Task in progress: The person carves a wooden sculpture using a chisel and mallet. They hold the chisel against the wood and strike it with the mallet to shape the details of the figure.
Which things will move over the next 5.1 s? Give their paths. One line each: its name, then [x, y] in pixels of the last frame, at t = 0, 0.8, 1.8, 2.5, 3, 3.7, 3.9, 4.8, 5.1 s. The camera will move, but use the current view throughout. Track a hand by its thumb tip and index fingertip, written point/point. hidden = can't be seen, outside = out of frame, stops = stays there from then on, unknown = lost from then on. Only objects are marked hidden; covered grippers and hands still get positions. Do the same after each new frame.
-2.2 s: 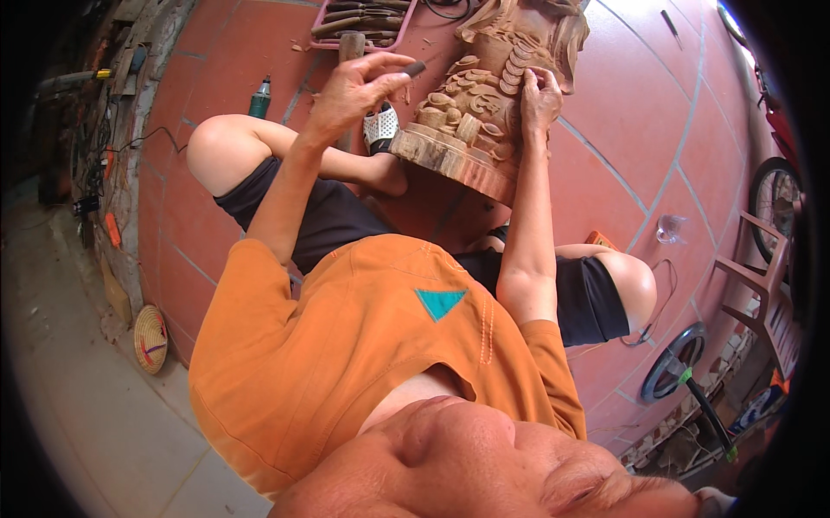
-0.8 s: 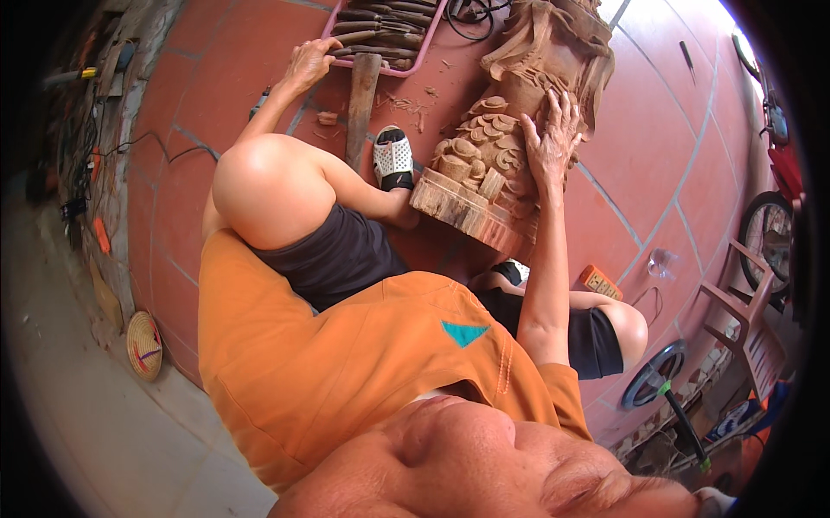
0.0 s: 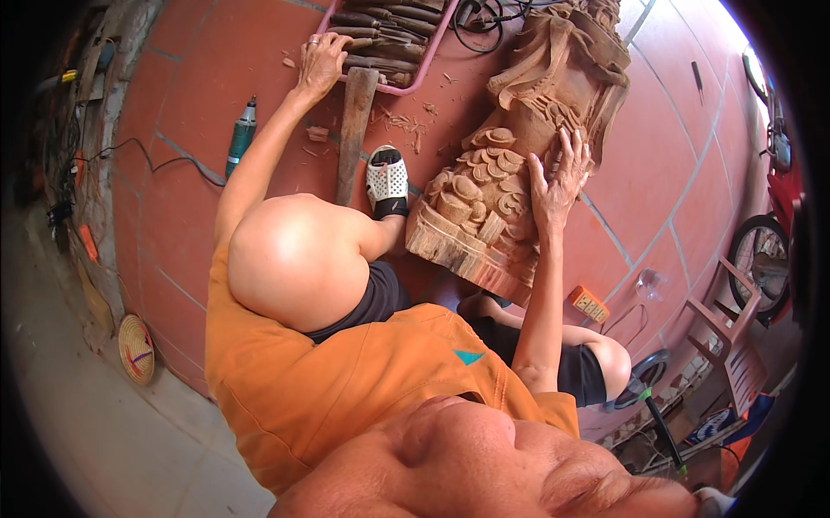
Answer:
dark-handled wide chisel: hidden hidden hidden hidden hidden [361, 72] [367, 91] [526, 137] [580, 202]
left hand: [345, 52]/[352, 39] [329, 51]/[335, 49] [365, 60]/[367, 56] [357, 43]/[357, 19] [348, 32]/[354, 22] [343, 65]/[366, 65] [347, 81]/[375, 85] [511, 149]/[528, 120] [587, 212]/[597, 179]
right hand: [532, 157]/[562, 132] [532, 156]/[563, 132] [534, 160]/[564, 136] [534, 157]/[564, 132] [533, 156]/[562, 131] [530, 153]/[562, 128] [528, 149]/[559, 126] [521, 169]/[540, 103] [556, 201]/[580, 148]

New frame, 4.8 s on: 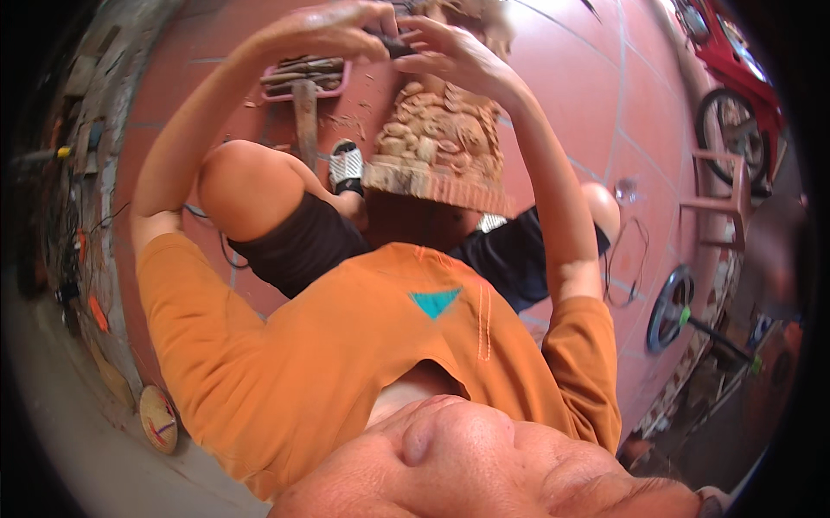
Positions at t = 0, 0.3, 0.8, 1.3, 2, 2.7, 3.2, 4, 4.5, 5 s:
long wooden mallet: [306, 122] [306, 122] [306, 122] [313, 118] [333, 120] [318, 25] [449, 10] [455, 34] [474, 48] [482, 56]
dark-handled wide chisel: [393, 47] [451, 66] [500, 67] [480, 68] [449, 53] [479, 65] [478, 74] stops
left hand: [381, 52]/[390, 38] [446, 58]/[448, 42] [292, 8]/[296, 3] [319, 149]/[297, 131] [358, 173]/[324, 154] [296, 58]/[291, 46] [419, 25]/[422, 7] [430, 52]/[439, 18] [442, 68]/[461, 29] [445, 74]/[465, 34]
right hand: [396, 63]/[397, 29] [437, 77]/[433, 38] [486, 57]/[487, 37] [467, 56]/[471, 38] [440, 54]/[438, 42] [467, 63]/[471, 56] [466, 70]/[470, 59] [468, 77]/[470, 68] [471, 74]/[475, 73] [466, 77]/[471, 63]

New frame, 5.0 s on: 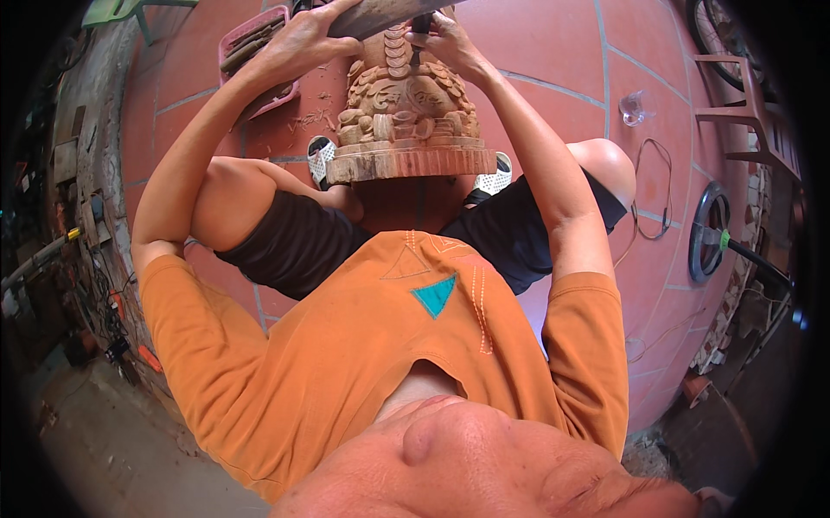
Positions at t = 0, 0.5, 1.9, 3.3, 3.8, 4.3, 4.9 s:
long wooden mallet: [363, 18] [377, 19] [368, 19] [377, 30] stops
dark-handled wide chisel: [420, 31] [421, 35] [441, 39] [419, 47] [427, 46] [428, 44] [437, 42]
left hand: [357, 48]/outside [358, 50]/outside [360, 49]/outside [359, 61]/[368, 9] [371, 61]/[381, 3] [371, 55]/outside [363, 58]/[375, 2]
right hand: [405, 36]/[406, 20] [411, 40]/[417, 30] [427, 43]/[425, 36] [406, 53]/[410, 40] [414, 54]/[417, 45] [414, 52]/[414, 42] [424, 52]/[424, 43]

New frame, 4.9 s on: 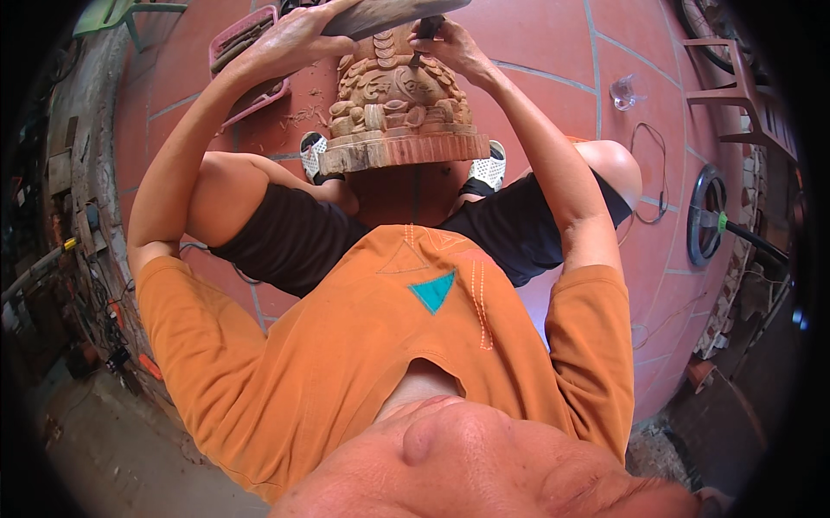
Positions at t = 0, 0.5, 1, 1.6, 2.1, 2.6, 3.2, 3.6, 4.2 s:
long wooden mallet: [370, 17] [366, 14] [365, 13] [334, 14] [348, 17] [357, 19] [372, 22] [370, 20] [378, 28]
left hand: [353, 47]/outside [362, 40]/outside [352, 43]/outside [342, 32]/outside [346, 40]/outside [356, 43]/outside [359, 49]/outside [359, 49]/outside [361, 58]/[370, 4]
right hand: [413, 42]/[413, 34] [408, 43]/[406, 32] [409, 49]/[412, 36] [418, 27]/[424, 17] [421, 42]/[431, 26] [412, 44]/[414, 15] [411, 45]/[421, 30] [417, 47]/[427, 31] [421, 50]/[430, 42]

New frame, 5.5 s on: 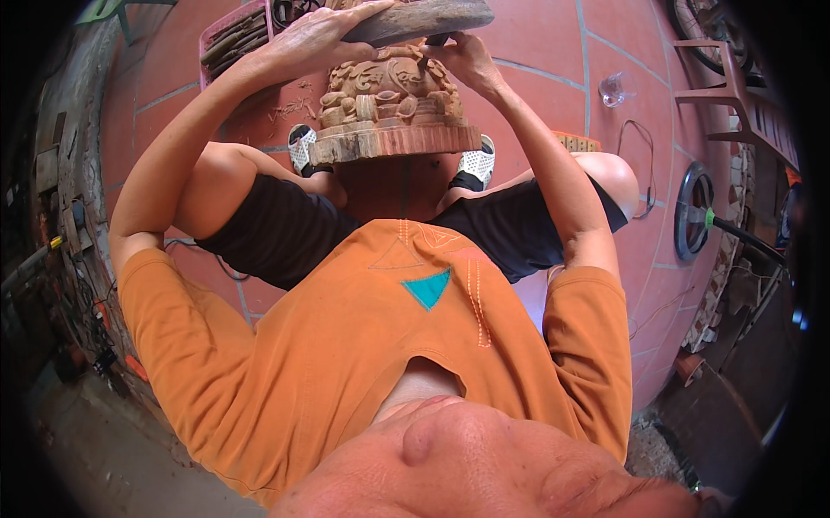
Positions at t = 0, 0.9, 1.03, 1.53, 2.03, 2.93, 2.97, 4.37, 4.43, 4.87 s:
long wooden mallet: [392, 23] [384, 18] [382, 18] [387, 18] [416, 18] [421, 29] [419, 27] [403, 31] stops
dark-handled wide chisel: [433, 44] [448, 42] [449, 42] [457, 50] [460, 53] [457, 55] [459, 54] [441, 51] stops
left hand: [373, 55]/[384, 1] [361, 48]/outside [359, 46]/outside [363, 48]/outside [396, 44]/outside [394, 55]/[413, 3] [393, 53]/[412, 0] [381, 55]/outside stops
right hand: [422, 50]/[432, 44] [434, 52]/[436, 44] [436, 52]/[434, 41] [445, 58]/[448, 48] [448, 61]/[450, 50] [443, 60]/[445, 51] [445, 59]/[447, 50] [423, 60]/[436, 53] stops

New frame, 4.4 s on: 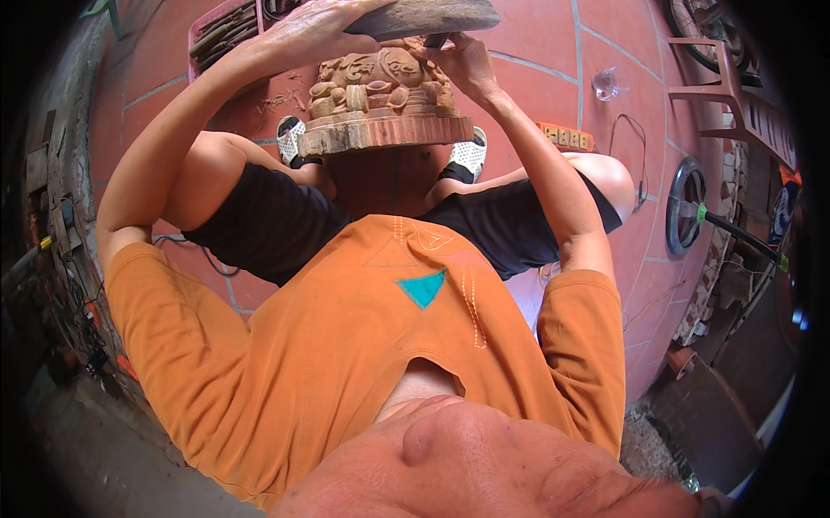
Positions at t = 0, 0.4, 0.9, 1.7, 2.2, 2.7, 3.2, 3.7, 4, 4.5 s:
long wooden mallet: [396, 18] [399, 23] [398, 15] [420, 37] [410, 24] [411, 12] [419, 19] [438, 49] [464, 37] [435, 33]
dark-handled wide chisel: [434, 41] [432, 45] [450, 48] [457, 58] [468, 65] [471, 77] [469, 74] [465, 74] [466, 67] [476, 75]
left hand: [373, 44]/outside [372, 48]/outside [378, 44]/outside [395, 60]/[429, 4] [380, 48]/outside [380, 36]/outside [392, 44]/outside [418, 69]/[442, 21] [432, 63]/[461, 10] [407, 53]/[434, 5]
right hand: [416, 50]/[428, 44] [418, 53]/[427, 47] [437, 57]/[441, 47] [435, 59]/[435, 50] [451, 70]/[455, 60] [459, 81]/[463, 66] [455, 78]/[459, 64] [448, 70]/[451, 61] [447, 68]/[449, 59] [459, 73]/[463, 66]

